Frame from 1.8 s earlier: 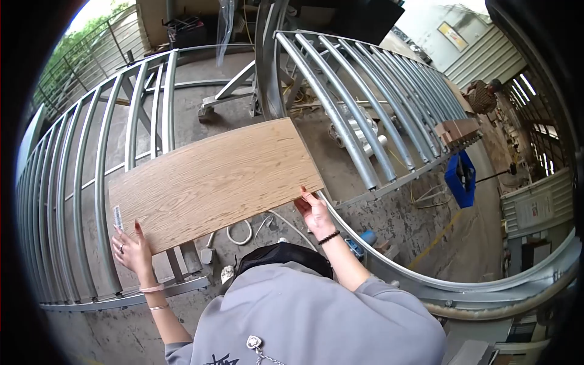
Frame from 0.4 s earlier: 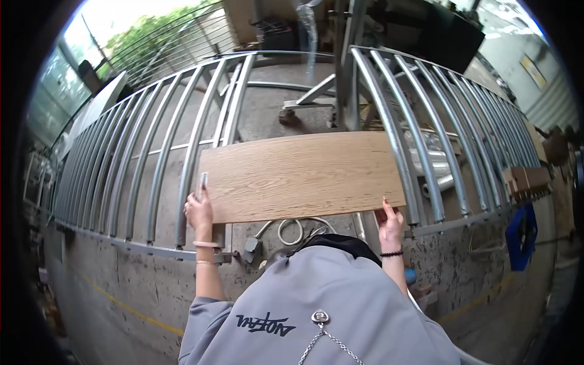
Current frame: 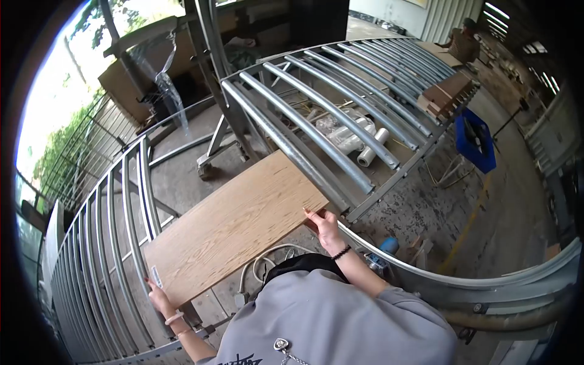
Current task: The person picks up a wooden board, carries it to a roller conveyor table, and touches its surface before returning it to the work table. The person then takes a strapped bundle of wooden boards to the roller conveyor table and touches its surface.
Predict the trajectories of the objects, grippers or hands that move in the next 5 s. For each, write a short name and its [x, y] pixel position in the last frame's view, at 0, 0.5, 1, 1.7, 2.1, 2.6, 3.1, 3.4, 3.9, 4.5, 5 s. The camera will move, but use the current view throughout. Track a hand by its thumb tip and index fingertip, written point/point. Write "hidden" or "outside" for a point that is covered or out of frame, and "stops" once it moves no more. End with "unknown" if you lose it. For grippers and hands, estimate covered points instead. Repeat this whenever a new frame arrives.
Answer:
wooden board with barcode label: [234, 224] [255, 211] [278, 186] [282, 175] [298, 159] [335, 138] [355, 123] [362, 120] [356, 126] [328, 138] [311, 147]
left hand: [145, 276]/[156, 291] [148, 272]/[161, 284] [180, 233]/[192, 255] [211, 222]/[220, 235] [230, 211]/[234, 221] [289, 192]/[268, 185] [335, 176]/[312, 149] [345, 167]/[323, 142] [335, 176]/[312, 150] [281, 189]/[288, 196] [262, 212]/[269, 216]
right hand: [308, 211]/[307, 207] [346, 193]/[343, 189] [361, 166]/[359, 162] [363, 145]/[374, 150] [315, 169]/[329, 149] [353, 144]/[362, 129] [374, 130]/[381, 117] [380, 126]/[386, 113] [375, 130]/[380, 117] [355, 144]/[361, 131] [334, 156]/[342, 140]

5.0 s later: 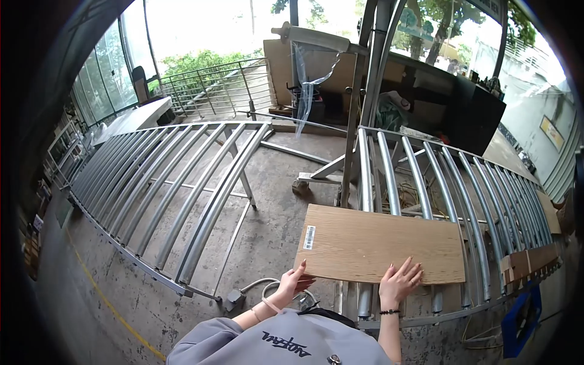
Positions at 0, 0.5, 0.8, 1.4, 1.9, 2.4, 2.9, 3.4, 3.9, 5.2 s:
wooden board with barcode label: [385, 246] [357, 247] [323, 237] [260, 226] [214, 235] [193, 237] [167, 232] [154, 228] [137, 217] [107, 199]
left hand: [306, 264]/[309, 270] [278, 259]/[282, 264] [252, 248]/[257, 251] [197, 233]/[201, 236] [161, 234]/[163, 238] [138, 232]/[144, 236] [115, 217]/[118, 222] [140, 235]/[132, 222] unknown
right hand: [396, 267]/[414, 259] [383, 277]/[400, 272] [352, 289]/[344, 288] [310, 274]/[313, 268] [253, 278]/[256, 271] [215, 274]/[218, 272] [234, 278]/[245, 270] [199, 262]/[212, 254] [146, 232]/[149, 220] [108, 218]/[111, 205]

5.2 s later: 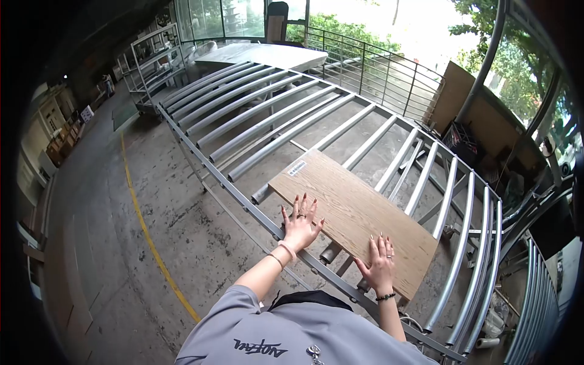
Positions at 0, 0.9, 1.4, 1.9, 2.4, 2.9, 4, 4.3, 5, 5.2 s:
wooden board with barcode label: [354, 216] [296, 170] [274, 153] [258, 140] [238, 128] [223, 117] [203, 103] [200, 102] [189, 95] [188, 94]
left hand: [323, 222]/[315, 200] [269, 180]/[265, 162] [249, 163]/[247, 148] [237, 141]/[239, 129] [222, 128]/[224, 119] [210, 119]/[213, 110] unknown
right hand: [359, 259]/[376, 239] [310, 205]/[325, 195] [284, 182]/[299, 172] [261, 164]/[275, 154] [247, 147]/[258, 140] [231, 134]/[240, 127] [204, 114]/[211, 108] [200, 111]/[207, 106] [189, 102]/[195, 99] [188, 101]/[194, 97]

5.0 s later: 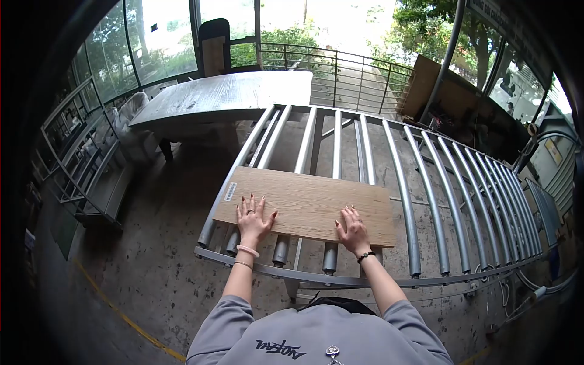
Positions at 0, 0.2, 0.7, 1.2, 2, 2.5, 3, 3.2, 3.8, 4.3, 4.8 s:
wooden board with barcode label: [305, 205] [298, 204] [325, 207] [374, 214] [430, 224] [457, 226] [483, 229] [489, 229] [504, 231] [515, 232] [524, 232]
left hand: [274, 214]/[262, 198] [266, 212]/[254, 196] [291, 217]/[278, 200] [340, 223]/[326, 207] unknown
right hand: [339, 224]/[344, 211] [330, 222]/[336, 209] [359, 225]/[362, 211] [400, 236]/[406, 221] [441, 259]/[448, 244] [468, 256]/[472, 243] [492, 254]/[495, 244] [498, 252]/[501, 243] [509, 252]/[512, 243] [519, 250]/[521, 242] [528, 250]/[529, 242]

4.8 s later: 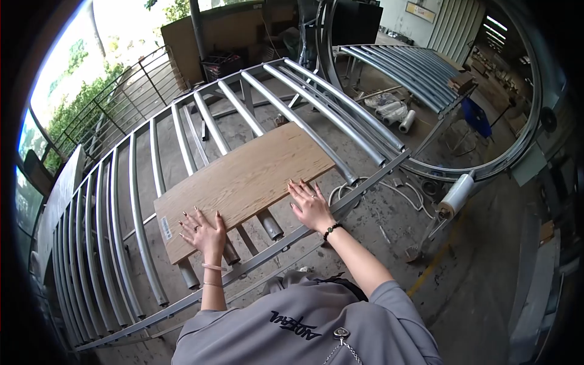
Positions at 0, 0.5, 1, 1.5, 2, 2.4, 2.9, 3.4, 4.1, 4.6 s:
wooden board with barcode label: [243, 186] [294, 156] [323, 140] [340, 133] [325, 137] [306, 147] [261, 170] [223, 194] [164, 231] [131, 255]
right hand: [293, 206]/[291, 186] [342, 171]/[342, 155] [367, 155]/[366, 142] [379, 139]/[377, 129] [359, 136]/[355, 122] [334, 142]/[330, 130] [297, 159]/[295, 146] unknown

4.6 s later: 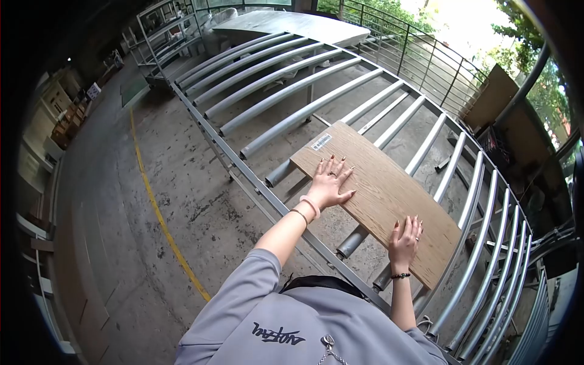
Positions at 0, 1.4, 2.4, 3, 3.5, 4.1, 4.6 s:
wooden board with barcode label: [381, 196] [281, 113] [240, 85] [225, 75] [220, 71] [220, 71] [233, 77]
right hand: [400, 226]/[412, 217] [290, 130]/[305, 125] [246, 95]/[258, 90] [229, 83]/[238, 78] [222, 78]/[231, 75] [222, 78]/[231, 74] [235, 86]/[244, 82]

